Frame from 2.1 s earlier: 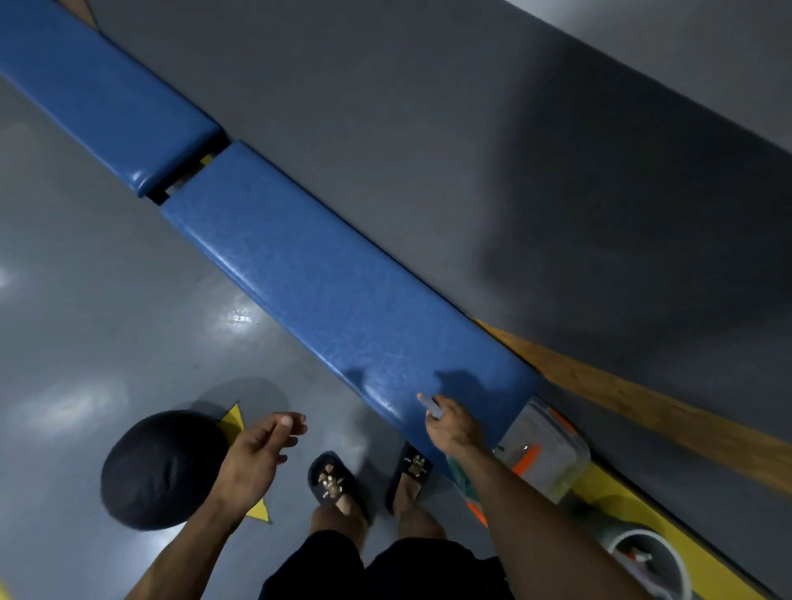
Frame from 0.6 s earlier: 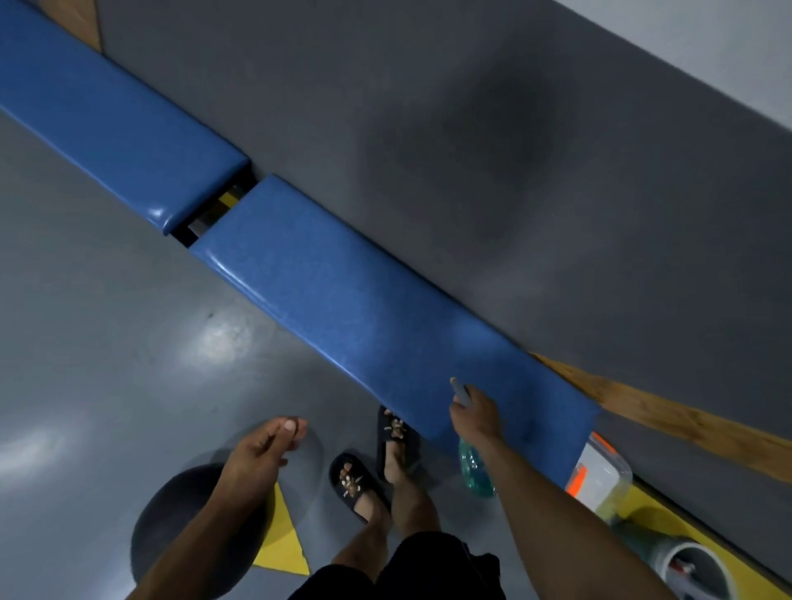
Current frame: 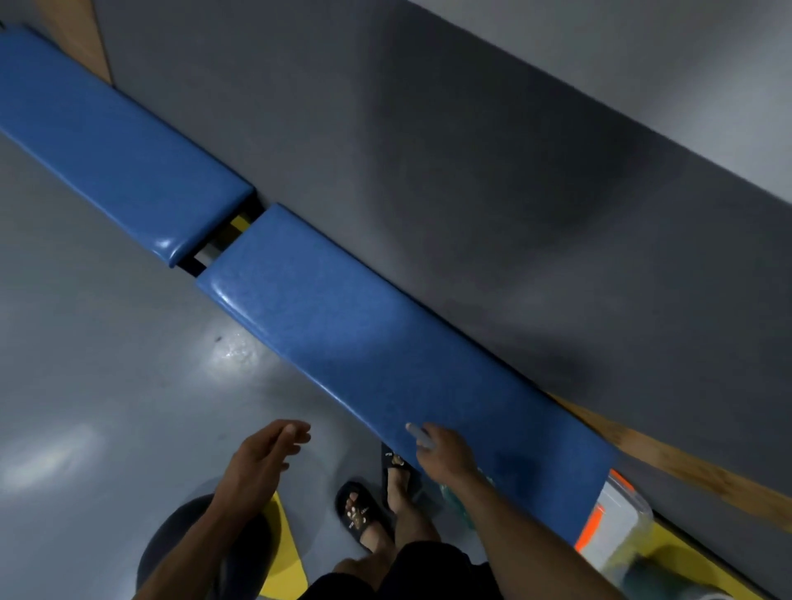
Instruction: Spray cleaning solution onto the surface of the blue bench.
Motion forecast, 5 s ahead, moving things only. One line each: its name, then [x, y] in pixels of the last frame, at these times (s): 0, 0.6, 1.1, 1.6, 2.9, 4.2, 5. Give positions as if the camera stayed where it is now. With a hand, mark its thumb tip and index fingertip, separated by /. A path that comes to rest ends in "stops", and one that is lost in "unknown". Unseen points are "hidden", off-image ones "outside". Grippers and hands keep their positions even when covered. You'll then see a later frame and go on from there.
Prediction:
teal spray bottle with grey nozzle: [449, 481] [460, 420] [433, 423] [376, 427] [318, 342] [305, 329] [253, 320]
left hand: [292, 426]/[309, 429] [270, 409]/[289, 409] [264, 401]/[283, 400] [189, 394]/[210, 397] [113, 320]/[134, 329] [136, 276]/[158, 287] [91, 260]/[112, 265]
right hand: [421, 446]/[422, 445] [442, 374]/[444, 375] [407, 383]/[404, 382] [359, 382]/[362, 381] [312, 304]/[312, 306] [291, 300]/[290, 299] [236, 290]/[237, 293]

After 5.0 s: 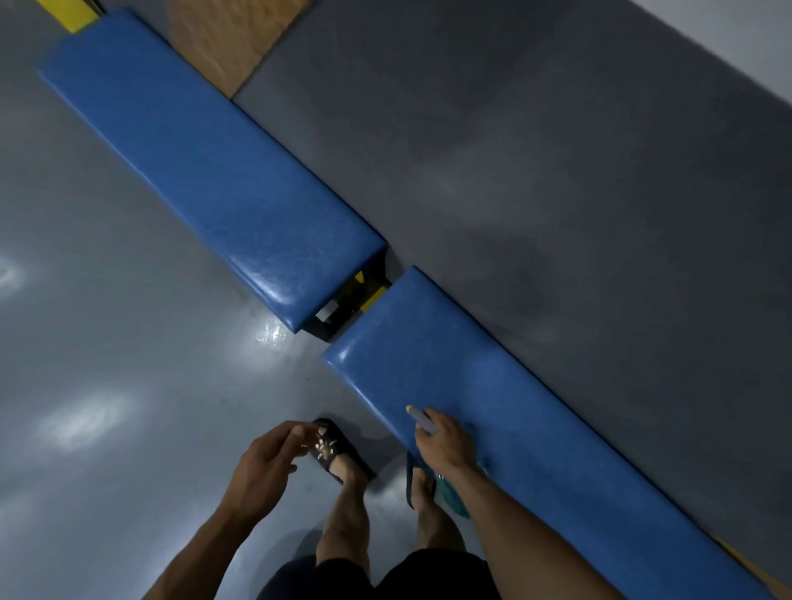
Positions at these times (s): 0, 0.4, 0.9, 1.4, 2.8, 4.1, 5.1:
teal spray bottle with grey nozzle: [448, 479] [416, 441] [404, 421] [369, 425] [308, 351] [244, 285] [267, 243]
left hand: [299, 427]/[320, 432] [221, 412]/[244, 419] [186, 387]/[212, 395] [187, 374]/[208, 383] [128, 299]/[146, 303] [44, 217]/[70, 230] [94, 137]/[114, 150]
right hand: [420, 428]/[421, 431] [410, 389]/[410, 392] [399, 371]/[399, 371] [359, 378]/[362, 376] [296, 310]/[306, 308] [241, 246]/[242, 248] [263, 210]/[269, 212]

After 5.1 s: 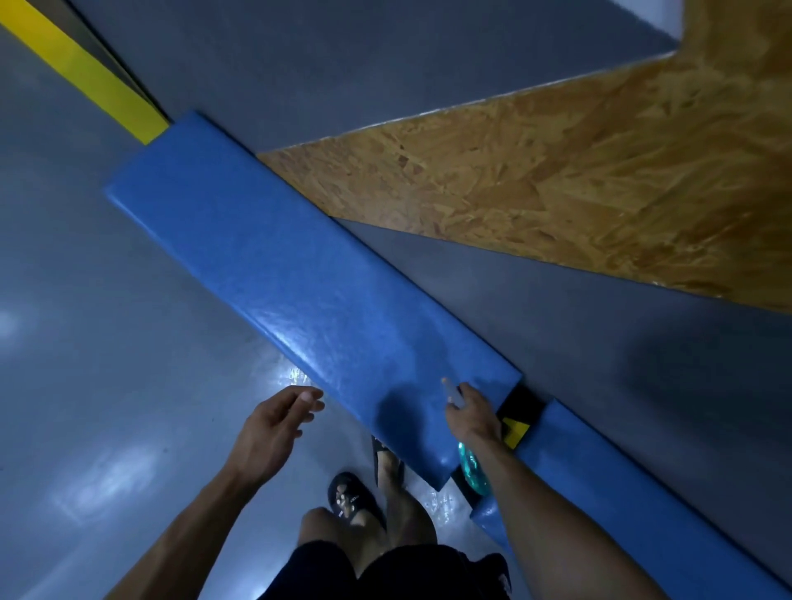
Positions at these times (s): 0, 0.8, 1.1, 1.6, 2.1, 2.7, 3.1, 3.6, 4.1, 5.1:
teal spray bottle with grey nozzle: [468, 453] [440, 400] [422, 401] [324, 436] [343, 343] [277, 381] [315, 315] [308, 310] [263, 297] [172, 291]
left hand: [306, 392]/[322, 396] [261, 388]/[279, 396] [237, 375]/[256, 384] [165, 349]/[185, 359] [98, 320]/[120, 330] [120, 275]/[141, 285] [131, 245]/[152, 256] [143, 236]/[161, 247] [93, 228]/[116, 241] outside/[14, 211]
right hand: [451, 405]/[455, 403] [427, 354]/[430, 353] [410, 353]/[412, 353] [309, 389]/[314, 384] [341, 293]/[342, 293] [258, 339]/[264, 338] [306, 278]/[307, 276] [290, 281]/[293, 278] [251, 267]/[252, 262] [161, 251]/[172, 252]

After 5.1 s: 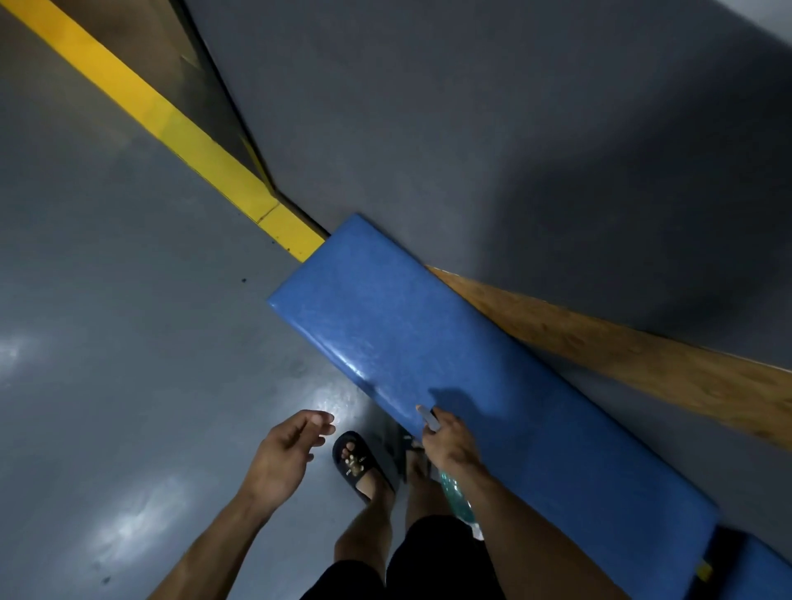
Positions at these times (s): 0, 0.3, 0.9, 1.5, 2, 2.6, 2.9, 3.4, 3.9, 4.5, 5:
teal spray bottle with grey nozzle: [450, 480] [478, 411] [430, 425] [469, 346] [423, 384] [416, 332] [405, 322] [333, 384] [368, 299] [338, 306] [294, 360]
left hand: [317, 414]/[333, 423] [312, 392]/[328, 402] [312, 339]/[327, 347] [307, 311]/[323, 319] [301, 316]/[316, 327] [258, 303]/[274, 305] [245, 311]/[260, 308] [206, 302]/[220, 303] [184, 277]/[206, 291] [178, 287]/[194, 296] [151, 308]/[176, 317]
right hand: [425, 427]/[426, 422] [463, 363]/[463, 366] [392, 390]/[397, 390] [458, 304]/[456, 303] [394, 349]/[395, 347] [408, 299]/[406, 297] [399, 282]/[396, 285] [322, 339]/[321, 341] [366, 259]/[361, 257] [327, 263]/[330, 264] [276, 320]/[283, 319]

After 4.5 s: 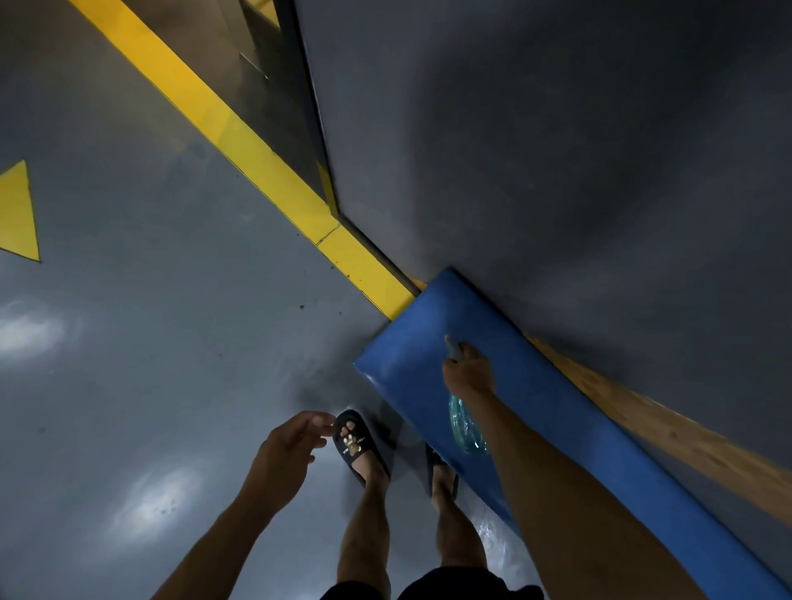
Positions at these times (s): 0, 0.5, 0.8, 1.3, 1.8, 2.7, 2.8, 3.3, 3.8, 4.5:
teal spray bottle with grey nozzle: [464, 411] [418, 473] [423, 503] outside outside hidden hidden hidden hidden hidden
left hand: [320, 415]/[335, 422] [294, 441]/[313, 443] [297, 458]/[311, 464] [527, 574]/[511, 552] unknown
right hand: [452, 360]/[450, 356] [395, 421]/[399, 418] [402, 445]/[404, 439] [545, 597]/[541, 575] outside unknown

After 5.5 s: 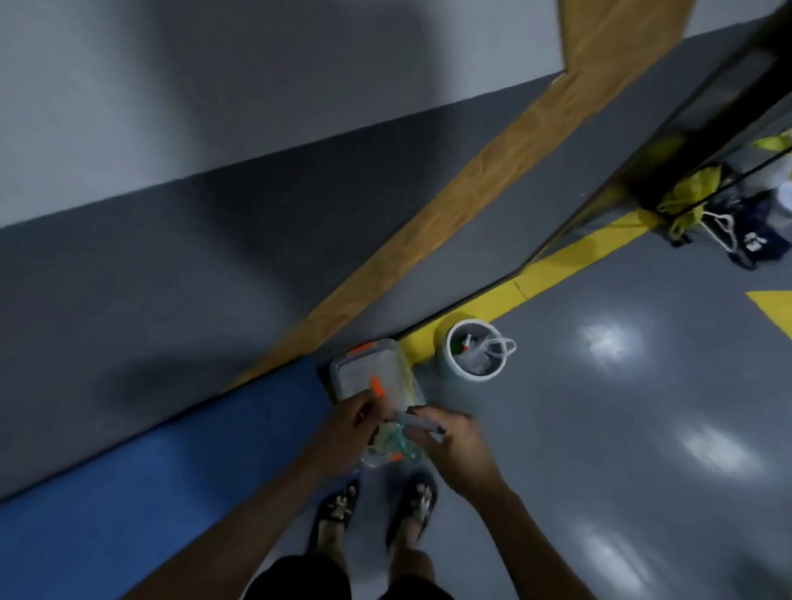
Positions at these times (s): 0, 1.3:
teal spray bottle with grey nozzle: [401, 437] [396, 385]
left hand: [388, 398]/[382, 422] [343, 424]/[353, 430]
right hand: [408, 429]/[405, 425] [405, 384]/[401, 387]

